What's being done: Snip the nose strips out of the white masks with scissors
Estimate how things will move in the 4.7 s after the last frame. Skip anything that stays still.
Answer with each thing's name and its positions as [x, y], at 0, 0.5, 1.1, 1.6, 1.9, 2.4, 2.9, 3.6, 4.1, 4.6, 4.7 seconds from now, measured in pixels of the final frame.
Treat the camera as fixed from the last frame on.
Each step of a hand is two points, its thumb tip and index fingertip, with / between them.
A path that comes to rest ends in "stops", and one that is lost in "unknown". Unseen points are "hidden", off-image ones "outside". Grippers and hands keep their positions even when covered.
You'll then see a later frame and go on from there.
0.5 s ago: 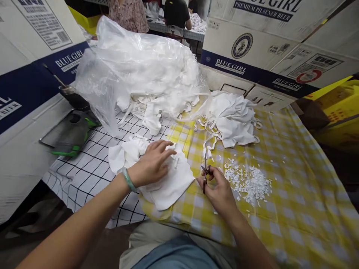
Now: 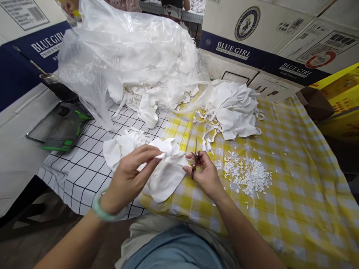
metal scissors: [195, 158] [173, 167] [162, 166] [161, 142] [178, 153] [215, 190] [215, 192] [217, 192] [249, 196] [203, 176] [189, 180]
white fabric mask with straps: [140, 153] [135, 163] [135, 165] [142, 169] [149, 162] [169, 165] [175, 162] [178, 161] [180, 163] [168, 165] [163, 166]
left hand: [156, 161]/[163, 161] [140, 184]/[136, 187] [133, 177]/[132, 172] [141, 189]/[148, 199] [167, 161]/[174, 177] [204, 175]/[207, 188] [207, 177]/[211, 188] [212, 178]/[217, 189] [232, 187]/[231, 197] [156, 179]/[157, 178] [138, 177]/[140, 177]
right hand: [183, 166]/[191, 159] [166, 176]/[173, 167] [146, 181]/[154, 167] [145, 163]/[158, 152] [163, 169]/[168, 163] [204, 198]/[220, 201] [204, 198]/[220, 202] [208, 196]/[223, 205] [234, 186]/[238, 191] [189, 179]/[199, 171] [176, 185]/[186, 176]

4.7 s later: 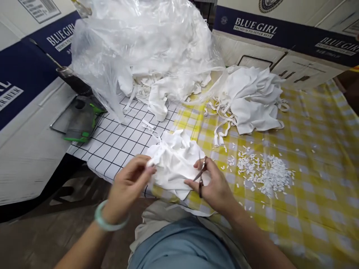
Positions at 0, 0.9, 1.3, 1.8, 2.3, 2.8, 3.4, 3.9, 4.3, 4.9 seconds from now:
metal scissors: [201, 175] [187, 168] [200, 146] [201, 152] [228, 179] [227, 182] [228, 182] [246, 191] [203, 187] [278, 85]
white fabric mask with straps: [174, 158] [168, 165] [181, 162] [188, 161] [193, 153] [196, 153] [196, 153] [205, 156] [184, 159] [220, 115]
left hand: [149, 169]/[152, 169] [165, 191]/[164, 200] [177, 178]/[175, 188] [188, 149]/[195, 157] [216, 166]/[221, 178] [217, 169]/[222, 180] [220, 171]/[225, 180] [245, 178]/[244, 188] [171, 157]/[170, 152] [181, 64]/[181, 77]
right hand: [188, 179]/[198, 170] [174, 182]/[180, 176] [182, 165]/[188, 156] [184, 163]/[192, 158] [215, 189]/[232, 189] [215, 193]/[236, 195] [215, 191]/[235, 195] [235, 190]/[254, 206] [200, 192]/[203, 173] [242, 107]/[254, 99]

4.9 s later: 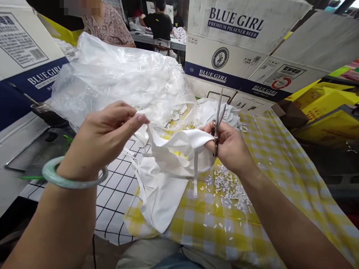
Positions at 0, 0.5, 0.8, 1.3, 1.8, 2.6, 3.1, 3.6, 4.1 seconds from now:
metal scissors: [217, 127] [265, 50] [198, 152] [185, 185] [194, 184] [205, 189] [206, 189] [181, 179] [196, 201]
white fabric mask with straps: [179, 151] [231, 86] [218, 119] stops
white fabric mask with straps: [162, 193] [162, 193] [159, 186] [147, 194] [157, 192] [159, 190] [160, 189] [156, 194] [165, 192]
left hand: [149, 117]/[151, 123] [152, 141]/[156, 141] [140, 211]/[149, 204] [149, 219]/[145, 219] [166, 214]/[171, 220] [178, 209]/[184, 213] [178, 213]/[185, 212] [166, 212]/[175, 219] [132, 180]/[141, 172]
right hand: [199, 141]/[206, 135] [246, 59]/[249, 55] [185, 158]/[191, 151] [169, 202]/[174, 191] [178, 197]/[181, 190] [182, 194]/[192, 190] [185, 194]/[194, 191] [166, 196]/[173, 189] [184, 215]/[191, 211]

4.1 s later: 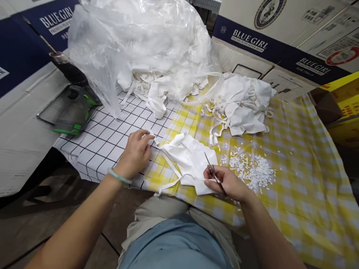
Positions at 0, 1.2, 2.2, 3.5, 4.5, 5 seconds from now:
metal scissors: [214, 174] [183, 195] [201, 166] [219, 184] [236, 192] [208, 186]
white fabric mask with straps: [190, 159] [185, 164] [187, 164] [196, 163] [204, 171] [196, 168]
left hand: [152, 147]/[160, 141] [169, 191]/[170, 196] [192, 167]/[194, 176] [214, 172]/[217, 184] [214, 166]/[213, 178] [203, 176]/[206, 189]
right hand: [201, 184]/[207, 182] [182, 195]/[183, 193] [183, 169]/[186, 168] [210, 190]/[225, 195] [222, 188]/[225, 183] [193, 197]/[212, 198]

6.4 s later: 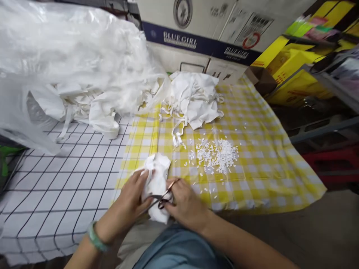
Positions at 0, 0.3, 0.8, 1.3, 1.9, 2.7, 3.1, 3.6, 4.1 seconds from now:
metal scissors: [162, 199] [190, 131] [184, 117] [233, 33] [221, 142] [183, 157] [178, 152] [155, 157] [160, 175]
white fabric mask with straps: [157, 179] [169, 133] [195, 100] [195, 93] [191, 95] stops
white fabric mask with straps: [103, 117] [103, 117] [103, 117] [103, 117] [103, 117] [136, 156] [131, 158] [137, 163] [145, 169]
left hand: [152, 197]/[153, 175] [169, 133]/[171, 129] [198, 116]/[198, 111] [179, 67]/[173, 57] [183, 115]/[184, 99] [130, 176]/[132, 179] [112, 121]/[109, 113] [127, 173]/[124, 175] [140, 186]/[143, 199]
right hand: [164, 205]/[164, 195] [177, 139]/[183, 133] [186, 129]/[185, 128] [218, 57]/[224, 65] [220, 146]/[221, 148] [174, 162]/[180, 157] [165, 159]/[173, 153] [137, 166]/[148, 153] [151, 181]/[156, 168]

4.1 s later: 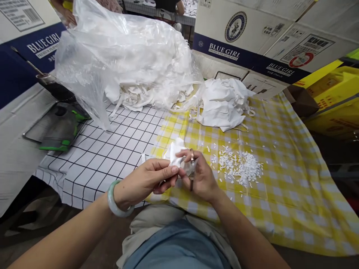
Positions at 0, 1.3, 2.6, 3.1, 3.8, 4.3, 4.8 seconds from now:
metal scissors: [192, 164] [211, 179] [218, 183] [248, 181] [181, 148] [232, 202] [171, 259]
white fabric mask with straps: [178, 157] [182, 157] [185, 159] [190, 159] [160, 171] [178, 164] [165, 163]
left hand: [180, 167]/[177, 180] [201, 163]/[203, 177] [214, 167]/[215, 181] [224, 167]/[220, 182] [152, 149]/[148, 149] [175, 140]/[180, 136] [172, 178]/[175, 178]
right hand: [183, 168]/[190, 158] [201, 187]/[216, 188] [212, 185]/[226, 195] [232, 180]/[236, 181] [187, 152]/[186, 148] [205, 211]/[218, 203] outside/[172, 266]

